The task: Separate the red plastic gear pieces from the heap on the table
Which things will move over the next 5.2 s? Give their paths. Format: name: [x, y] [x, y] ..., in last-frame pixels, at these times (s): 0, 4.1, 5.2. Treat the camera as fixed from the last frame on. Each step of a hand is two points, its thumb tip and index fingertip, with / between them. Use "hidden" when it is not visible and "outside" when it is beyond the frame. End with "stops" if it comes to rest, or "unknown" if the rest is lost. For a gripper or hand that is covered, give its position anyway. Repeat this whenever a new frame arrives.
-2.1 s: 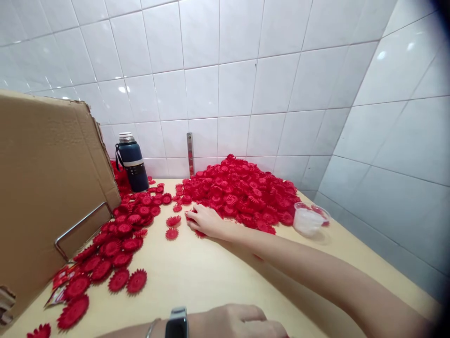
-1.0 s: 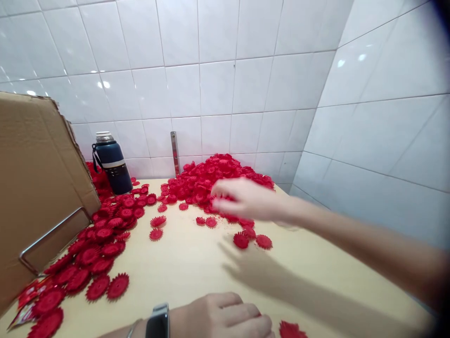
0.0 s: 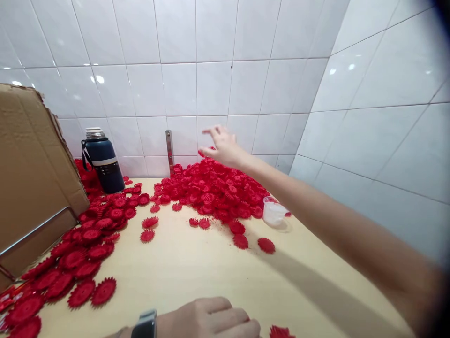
small stack of red plastic gears: [281, 332] hidden [151, 187]
left hand: outside outside [153, 187]/[154, 187]
right hand: [204, 154]/[204, 142] [204, 188]/[204, 183] [212, 272]/[190, 233]

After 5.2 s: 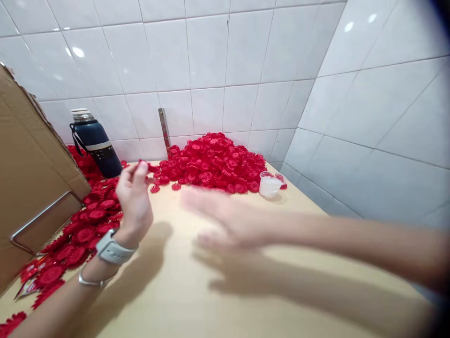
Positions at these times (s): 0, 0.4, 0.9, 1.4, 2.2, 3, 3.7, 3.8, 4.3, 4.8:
small stack of red plastic gears: [144, 167] [127, 161] [165, 168] [199, 192] [222, 216] [219, 216] [224, 218] [224, 218] [221, 218] [217, 220]
left hand: [145, 167]/[147, 167] [125, 158]/[126, 159] [168, 169]/[167, 167] [201, 191]/[198, 187] [224, 222]/[218, 210] [221, 220]/[221, 214] [225, 221]/[227, 214] [225, 219]/[227, 214] [224, 221]/[224, 216] [223, 221]/[222, 223]
right hand: [207, 238]/[185, 207] [212, 224]/[196, 215] [212, 231]/[197, 211] [234, 204]/[223, 192] [227, 217]/[219, 219] [220, 230]/[216, 203] [226, 218]/[214, 210] [227, 217]/[215, 213] [220, 227]/[216, 198] [219, 229]/[215, 201]

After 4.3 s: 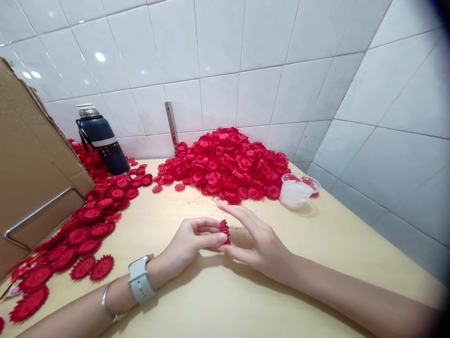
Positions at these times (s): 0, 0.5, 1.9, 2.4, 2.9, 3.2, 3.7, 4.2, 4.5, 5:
small stack of red plastic gears: [225, 232] [220, 234] [195, 201] [202, 208] [210, 216] [228, 235] [232, 231] [230, 237] [222, 233] [232, 239]
left hand: [228, 237]/[229, 229] [227, 237]/[227, 238] [198, 207]/[192, 197] unknown

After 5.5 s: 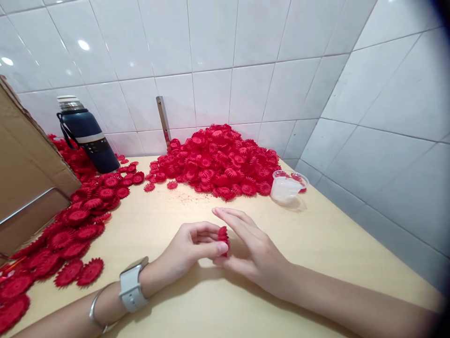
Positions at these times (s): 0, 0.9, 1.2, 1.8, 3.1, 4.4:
small stack of red plastic gears: [224, 239] [225, 244] [224, 243] [220, 235] [246, 235] [243, 233]
left hand: [228, 245]/[229, 239] [227, 255]/[230, 240] [227, 253]/[229, 237] [220, 236]/[226, 232] [213, 222]/[222, 229] [210, 220]/[222, 229]
right hand: [218, 252]/[214, 212] [223, 245]/[221, 254] [224, 242]/[219, 252] [218, 253]/[218, 243] [225, 236]/[228, 235] [244, 228]/[239, 223]

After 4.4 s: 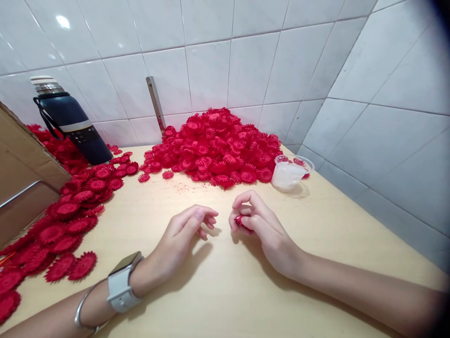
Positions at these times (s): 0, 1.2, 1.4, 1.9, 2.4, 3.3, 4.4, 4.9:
small stack of red plastic gears: [241, 223] [233, 206] [233, 211] [235, 217] [231, 211] [232, 216] [234, 218] [239, 220]
left hand: [205, 210]/[219, 218] [206, 210]/[222, 219] [206, 211]/[221, 218] [206, 209]/[220, 219] [206, 210]/[221, 219] [203, 207]/[218, 209] stops
right hand: [242, 217]/[237, 212] [229, 214]/[223, 202] [226, 213]/[221, 213] [235, 218]/[230, 217] [231, 211]/[222, 213] [227, 217]/[217, 205] [223, 223]/[211, 203] [221, 221]/[213, 211]

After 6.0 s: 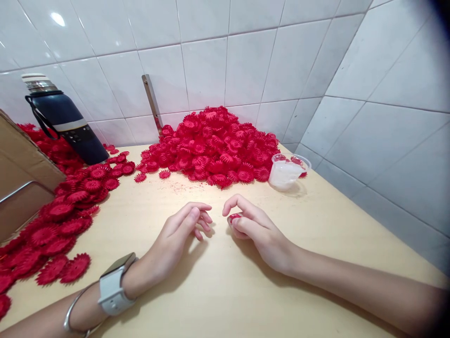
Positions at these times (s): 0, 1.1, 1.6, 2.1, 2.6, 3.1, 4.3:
small stack of red plastic gears: [234, 219] hidden [230, 224] [225, 220] [214, 218] [214, 224] [216, 229]
left hand: [199, 208]/[212, 211] [198, 208]/[213, 211] [217, 231]/[217, 225] [217, 230]/[227, 239] [217, 228]/[219, 215] [220, 236]/[216, 216] [215, 236]/[212, 244]
right hand: [233, 220]/[228, 217] [225, 212]/[212, 220] [222, 232]/[217, 207] [223, 227]/[221, 212] [224, 232]/[224, 213] [223, 225]/[223, 221] [219, 234]/[224, 239]

